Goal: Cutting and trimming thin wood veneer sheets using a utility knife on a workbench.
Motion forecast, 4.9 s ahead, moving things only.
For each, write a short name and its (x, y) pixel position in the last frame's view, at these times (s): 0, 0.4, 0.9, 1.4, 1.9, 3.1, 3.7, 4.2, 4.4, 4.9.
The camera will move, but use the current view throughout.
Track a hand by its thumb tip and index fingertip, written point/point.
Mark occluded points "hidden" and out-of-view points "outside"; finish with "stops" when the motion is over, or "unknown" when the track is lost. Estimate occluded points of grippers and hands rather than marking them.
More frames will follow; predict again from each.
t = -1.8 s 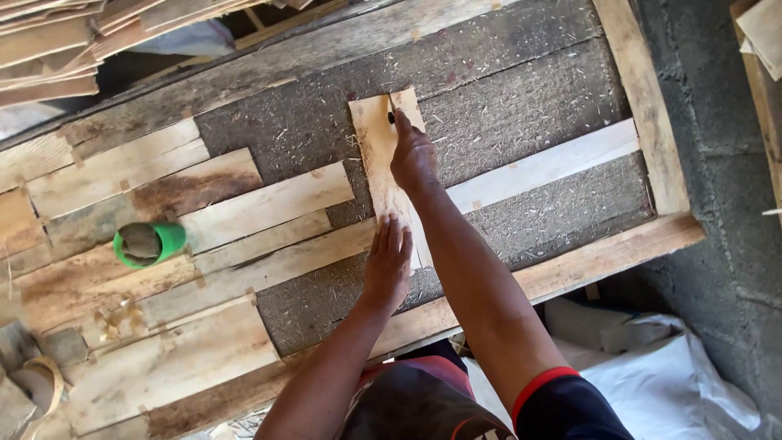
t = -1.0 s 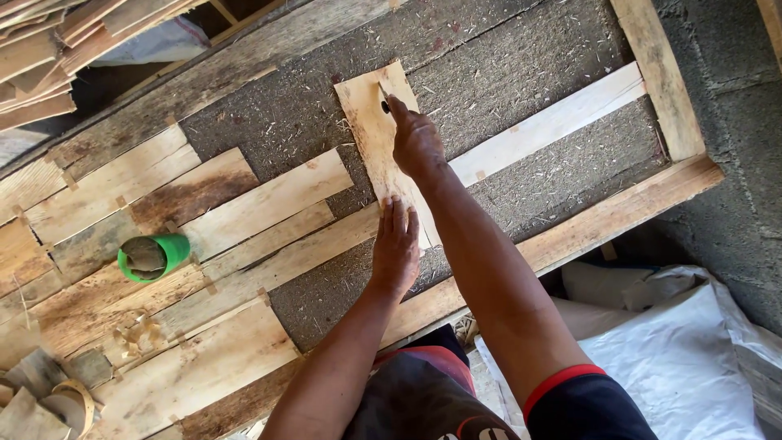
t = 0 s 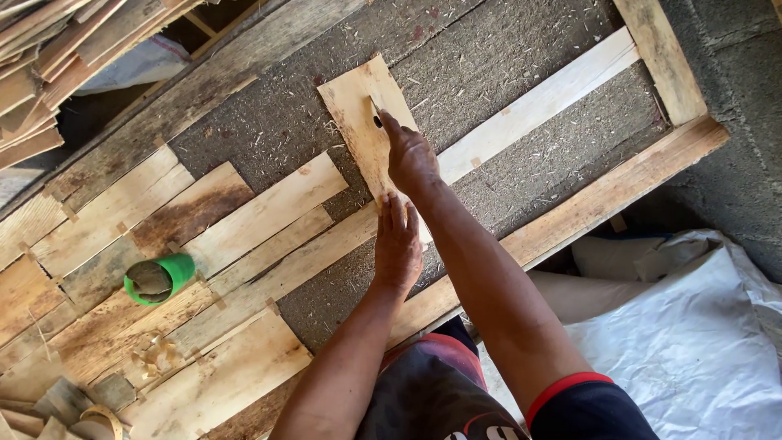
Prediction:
red utility knife: (380, 119) (386, 127) (392, 138) (395, 147) (399, 157) (414, 184) (425, 199) (434, 217) (437, 223) (448, 245)
right hand: (408, 148)/(382, 113) (410, 152)/(387, 121) (415, 168)/(393, 132) (422, 180)/(401, 141) (421, 196)/(405, 147) (440, 214)/(420, 178) (447, 225)/(429, 193) (458, 240)/(436, 210) (460, 246)/(440, 215) (471, 270)/(450, 237)

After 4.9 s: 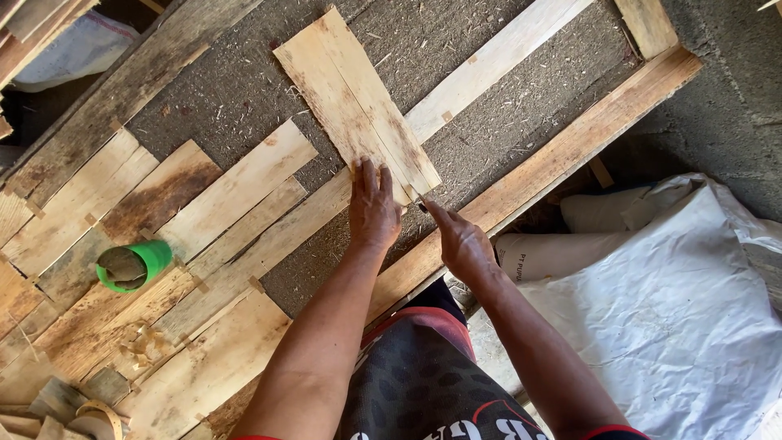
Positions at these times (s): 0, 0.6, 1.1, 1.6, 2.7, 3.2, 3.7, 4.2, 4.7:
red utility knife: (426, 205) (439, 205) (339, 70) (319, 50) (315, 50) (340, 84) (395, 142) (435, 152) (467, 126)
wide pale veneer sheet: (354, 112) (351, 111) (330, 106) (326, 110) (324, 108) (334, 115) (333, 120) (339, 132) (336, 140)
narrow pale veneer strip: hidden hidden hidden hidden hidden hidden (365, 102) (378, 101) (395, 97)
right hand: (452, 228)/(427, 197) (457, 216)/(440, 193) (355, 90)/(336, 67) (344, 77)/(323, 44) (347, 75)/(323, 40) (366, 105)/(343, 76) (408, 163)/(401, 129) (427, 170)/(438, 163) (463, 146)/(464, 149)

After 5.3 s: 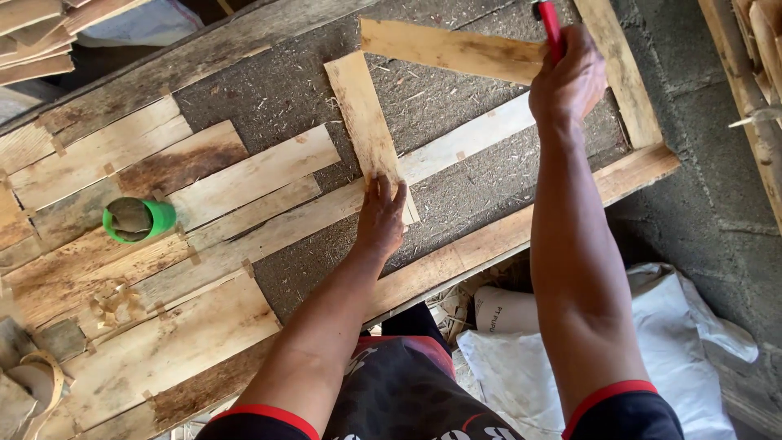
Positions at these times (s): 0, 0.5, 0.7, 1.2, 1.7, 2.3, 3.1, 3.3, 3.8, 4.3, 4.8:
red utility knife: (551, 27) (574, 86) (604, 110) (669, 148) (603, 217) (584, 203) (413, 123) (404, 116) (402, 114) (412, 130) (408, 117)
wide pale veneer sheet: (369, 138) (386, 133) (386, 133) (406, 141) (389, 139) (381, 134) (313, 142) stops
narrow pale veneer strip: (455, 51) (461, 73) (470, 77) (535, 81) (557, 142) (533, 146) stops
left hand: (396, 221)/(401, 178) (397, 116)/(369, 91) (383, 44)/(349, 4) (420, 22)/(403, 41) (430, 136)/(361, 103) (401, 142)/(395, 104) (387, 132)/(391, 108) stops
right hand: (561, 42)/(555, 46) (556, 111)/(554, 110) (574, 130)/(574, 129) (625, 157)/(634, 154) (575, 216)/(577, 218) (574, 208)/(588, 202) (424, 140)/(419, 114) (418, 136)/(410, 108) (421, 142)/(407, 105) (426, 145)/(414, 123) (418, 127)/(411, 108)

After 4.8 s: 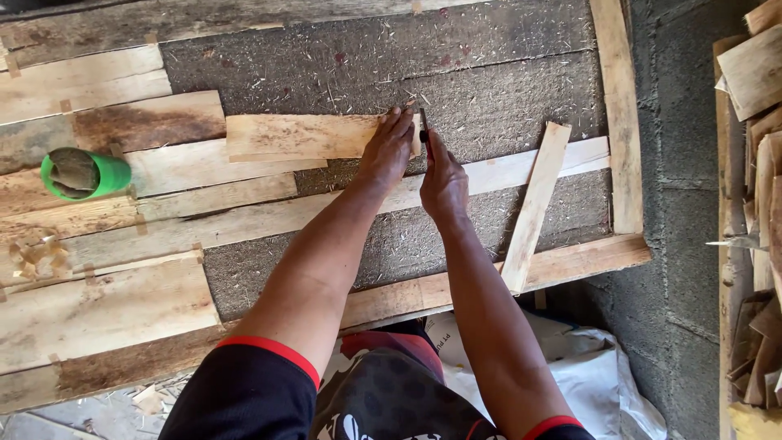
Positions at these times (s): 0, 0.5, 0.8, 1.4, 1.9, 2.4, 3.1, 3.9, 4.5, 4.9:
red utility knife: (426, 139) (426, 140) (426, 138) (430, 151) (453, 197) (458, 175) (435, 143) (387, 80) (370, 72) (388, 79)
wide pale veneer sheet: (323, 137) (323, 136) (321, 135) (323, 135) (311, 140) (180, 192) (254, 166) (232, 73) (206, 65) (226, 67)
left hand: (399, 148)/(411, 120) (403, 146)/(415, 122) (402, 143)/(414, 123) (401, 142)/(412, 124) (413, 132)/(421, 121) (452, 39)/(454, 5) (218, 191)/(228, 192) (171, 111)/(138, 71) (181, 95)/(140, 66) (176, 99)/(149, 67)
right hand: (433, 153)/(432, 132) (435, 156)/(434, 133) (434, 156)/(433, 132) (441, 167)/(434, 144) (446, 208)/(453, 196) (430, 175)/(439, 178) (396, 133)/(408, 131) (355, 78)/(366, 76) (339, 75)/(350, 74) (358, 73)/(367, 77)

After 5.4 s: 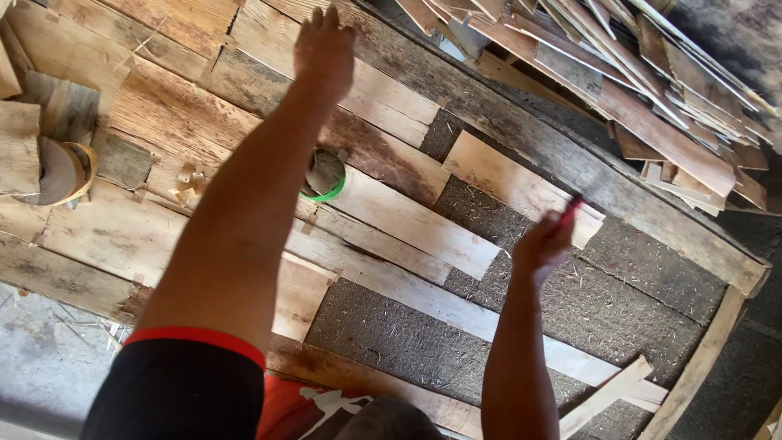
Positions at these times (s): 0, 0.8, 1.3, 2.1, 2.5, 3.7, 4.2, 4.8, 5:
red utility knife: (569, 214) (391, 71) (385, 68) (384, 67) (386, 70) (404, 86) (413, 91) (421, 96) (430, 101)
left hand: (342, 48)/(352, 32) (347, 90)/(351, 32) (348, 92)/(346, 26) (347, 92)/(344, 26) (346, 94)/(343, 28) (341, 93)/(340, 26) stops
right hand: (557, 212)/(566, 203) (405, 86)/(393, 59) (402, 80)/(391, 55) (409, 83)/(394, 57) (417, 88)/(396, 58) (434, 102)/(416, 74) (444, 108)/(422, 78) (452, 110)/(431, 86) (454, 108)/(439, 92)

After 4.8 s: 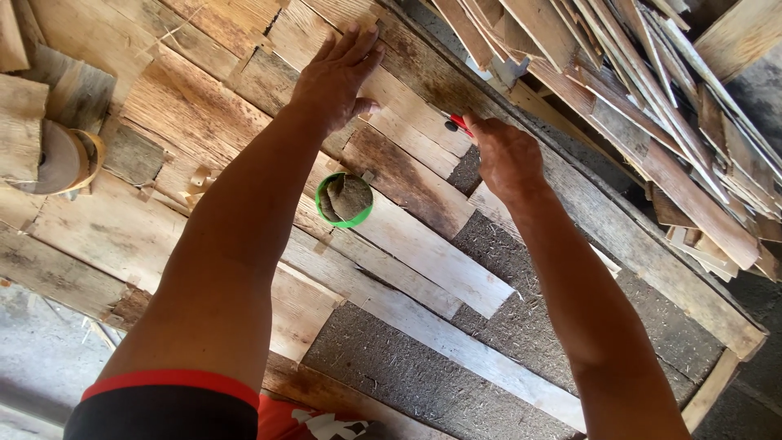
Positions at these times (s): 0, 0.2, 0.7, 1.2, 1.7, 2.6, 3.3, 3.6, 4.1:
red utility knife: (458, 123) (466, 129) (475, 137) (498, 157) (506, 166) (426, 96) (427, 99) (426, 99) (438, 113)
right hand: (487, 143)/(470, 115) (490, 140)/(477, 122) (504, 156)/(488, 128) (523, 175)/(508, 151) (530, 187)/(519, 165) (443, 115)/(436, 88) (442, 116)/(437, 87) (452, 118)/(438, 89) (466, 133)/(454, 111)

